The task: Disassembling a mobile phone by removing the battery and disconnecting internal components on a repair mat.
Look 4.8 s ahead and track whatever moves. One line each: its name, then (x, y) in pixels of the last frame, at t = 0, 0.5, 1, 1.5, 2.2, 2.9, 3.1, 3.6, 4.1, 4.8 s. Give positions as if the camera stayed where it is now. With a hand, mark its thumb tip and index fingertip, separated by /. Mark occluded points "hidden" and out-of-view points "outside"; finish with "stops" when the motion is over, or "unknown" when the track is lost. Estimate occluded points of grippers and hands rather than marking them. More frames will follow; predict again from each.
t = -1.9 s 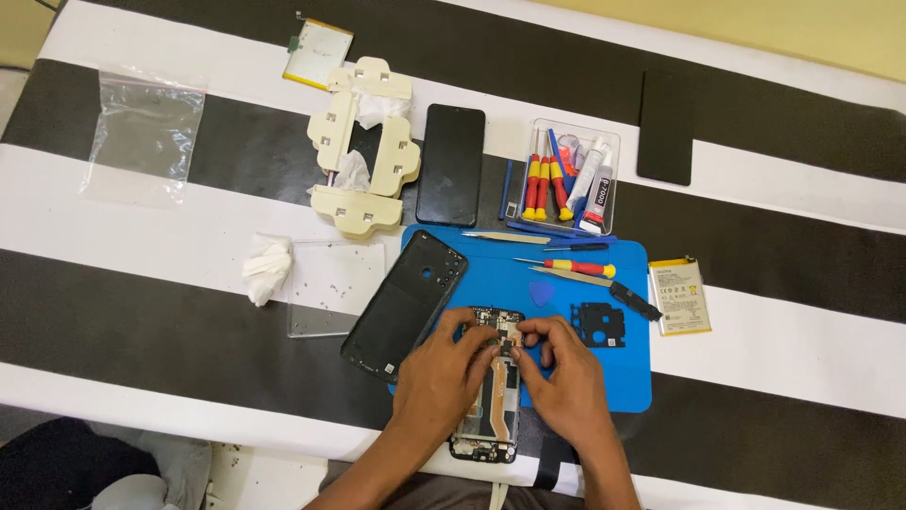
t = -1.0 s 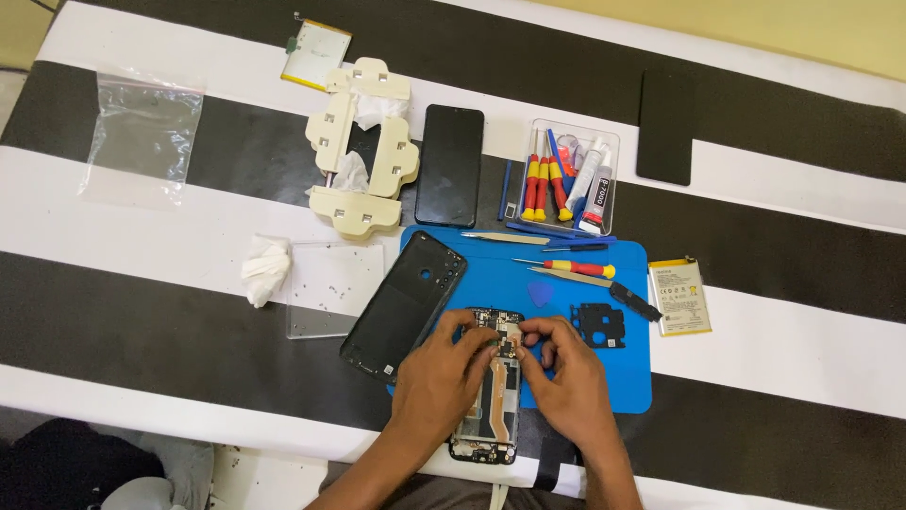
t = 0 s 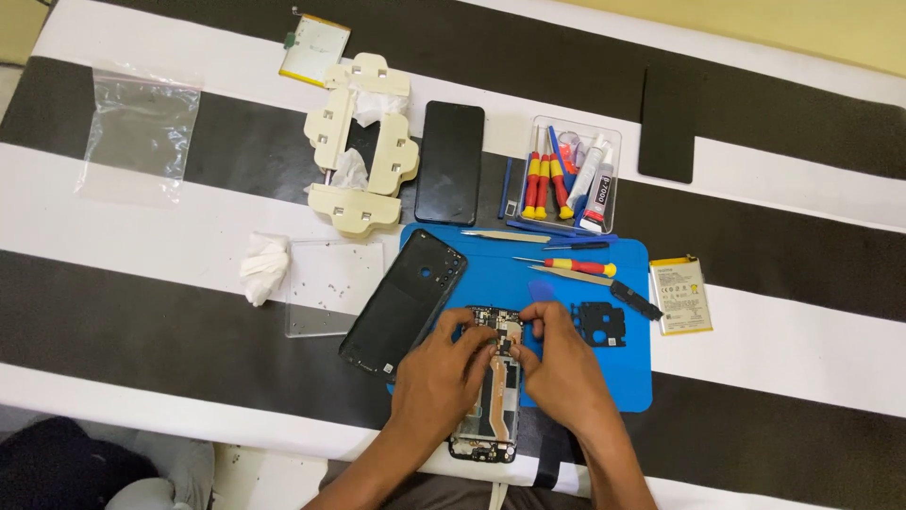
right hand: (517, 350)/(522, 320) (530, 359)/(522, 348) (530, 369)/(518, 353) (517, 378)/(513, 351) (514, 373)/(522, 351) stops

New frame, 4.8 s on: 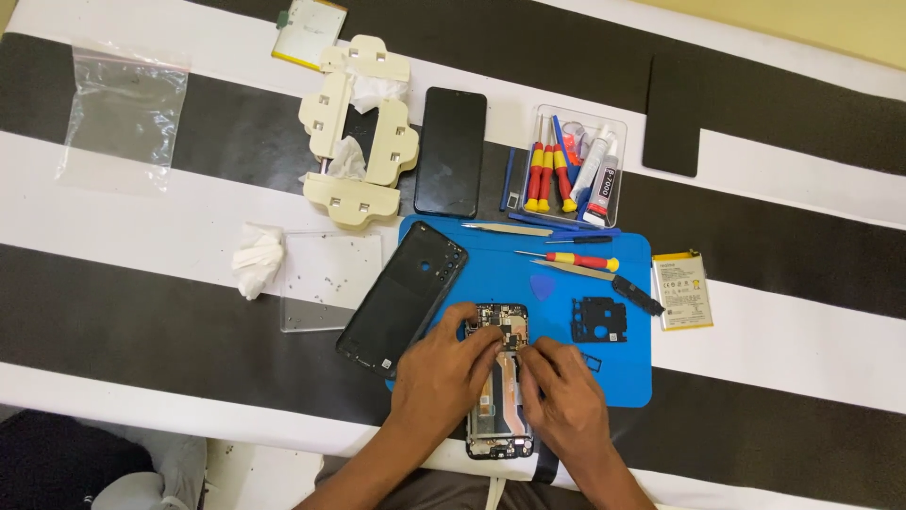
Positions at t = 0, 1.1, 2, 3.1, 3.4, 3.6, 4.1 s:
left hand: (496, 344)/(495, 336) (498, 344)/(498, 336) (495, 346)/(497, 337) (518, 354)/(522, 323) (513, 348)/(523, 324) stops
right hand: (523, 365)/(521, 348) (525, 368)/(524, 348) (524, 357)/(522, 333) (537, 355)/(529, 330) (593, 349)/(590, 327) (627, 338)/(630, 313) (619, 289)/(622, 258)

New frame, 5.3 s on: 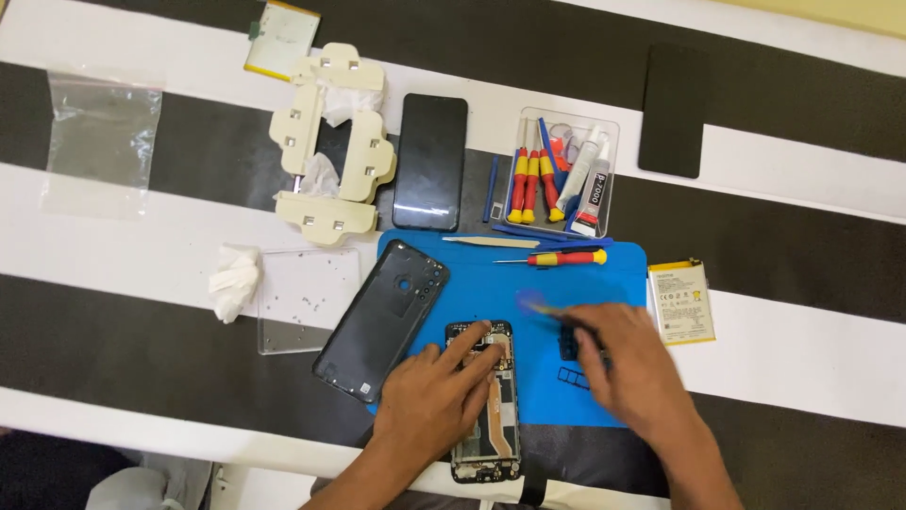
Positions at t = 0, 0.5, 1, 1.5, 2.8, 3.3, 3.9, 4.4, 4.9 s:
metal tweezers: (571, 317) (622, 308) (647, 304) (652, 318) (563, 347) (541, 335) (537, 335) (524, 326) (492, 309)
narrow black speaker module: hidden hidden (581, 325) (565, 342) (549, 303) stops
left hand: (487, 370)/(501, 348) (489, 370)/(503, 345) (490, 372)/(502, 345) (542, 373)/(541, 337) (495, 371)/(505, 337) (493, 383)/(499, 340) (493, 381)/(500, 339) (497, 394)/(498, 339) (497, 395)/(495, 341)
right hand: (574, 340)/(568, 314) (611, 313)/(604, 302) (641, 304)/(650, 301) (628, 330)/(637, 323) (572, 343)/(563, 338) (559, 337)/(543, 334) (559, 335)/(541, 343) (536, 326)/(522, 328) (506, 302)/(494, 316)

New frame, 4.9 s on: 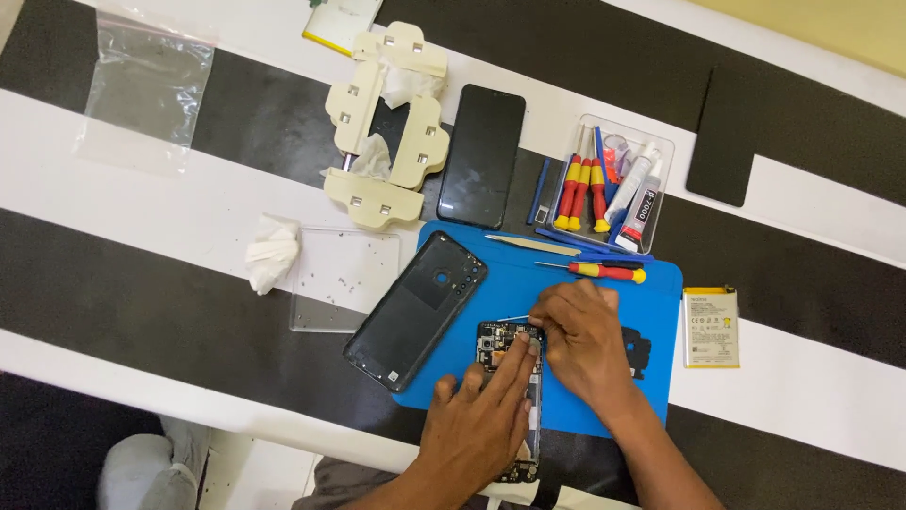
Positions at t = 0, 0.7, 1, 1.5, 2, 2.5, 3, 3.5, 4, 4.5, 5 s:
metal tweezers: (532, 317) (568, 322) (568, 327) (568, 330) (673, 311) (667, 326) (662, 320) (672, 330) (672, 330) (668, 327) (667, 343)
right hand: (545, 312)/(533, 325) (575, 318)/(568, 328) (575, 322)/(570, 334) (583, 326)/(574, 338) (667, 321)/(670, 307) (667, 317)/(665, 304) (657, 316)/(661, 303) (558, 393)/(545, 384) (578, 386)/(575, 371) (665, 322)/(663, 314) (618, 380)/(632, 331)

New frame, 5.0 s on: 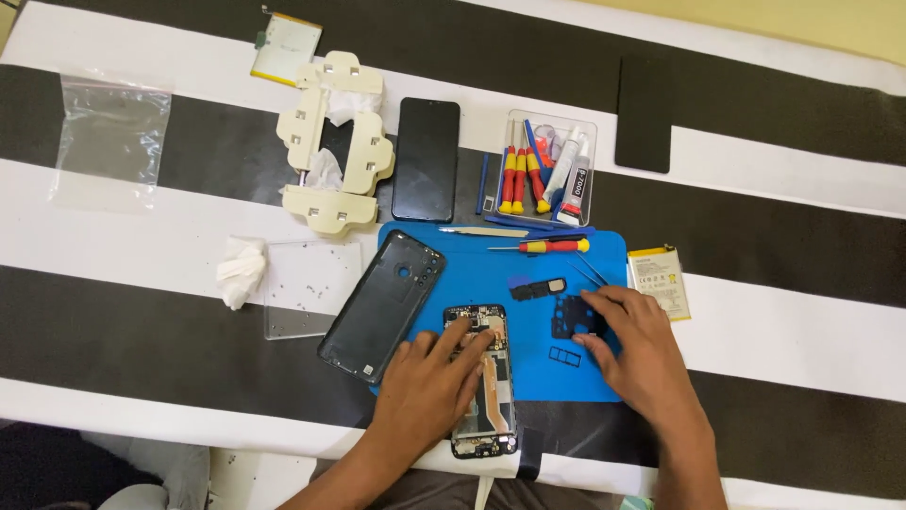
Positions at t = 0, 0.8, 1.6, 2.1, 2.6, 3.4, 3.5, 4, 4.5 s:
black motherboard cover: (579, 317) (528, 315) (477, 331) stops
left hand: (479, 369)/(490, 331) (483, 378)/(482, 334) (458, 391)/(460, 356) (459, 391)/(459, 350) (459, 391)/(459, 350) (458, 401)/(457, 377) (459, 400)/(457, 376) (454, 404)/(468, 376) (463, 394)/(459, 365)
right hand: (578, 341)/(584, 294) (535, 310)/(525, 287) (490, 318)/(472, 300) (484, 315)/(466, 298) (482, 348)/(469, 301) (477, 354)/(461, 304) stops

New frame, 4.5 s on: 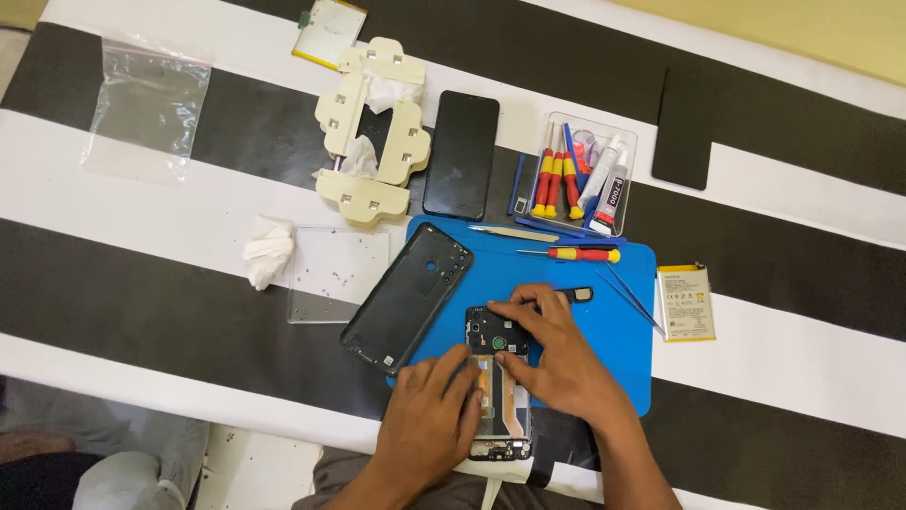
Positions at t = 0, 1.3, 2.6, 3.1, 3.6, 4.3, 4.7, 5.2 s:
left hand: (482, 395)/(480, 365) (483, 389)/(496, 328) (489, 370)/(504, 324) (499, 353)/(503, 318) (506, 389)/(496, 335) (505, 379)/(504, 334) (507, 380)/(515, 334) (502, 371)/(516, 334)
right hand: (497, 355)/(487, 307) (505, 355)/(500, 303) (519, 348)/(513, 323) (515, 349)/(512, 320) (507, 353)/(511, 319) (547, 349)/(550, 304) (607, 360)/(609, 335) (532, 396)/(532, 361)

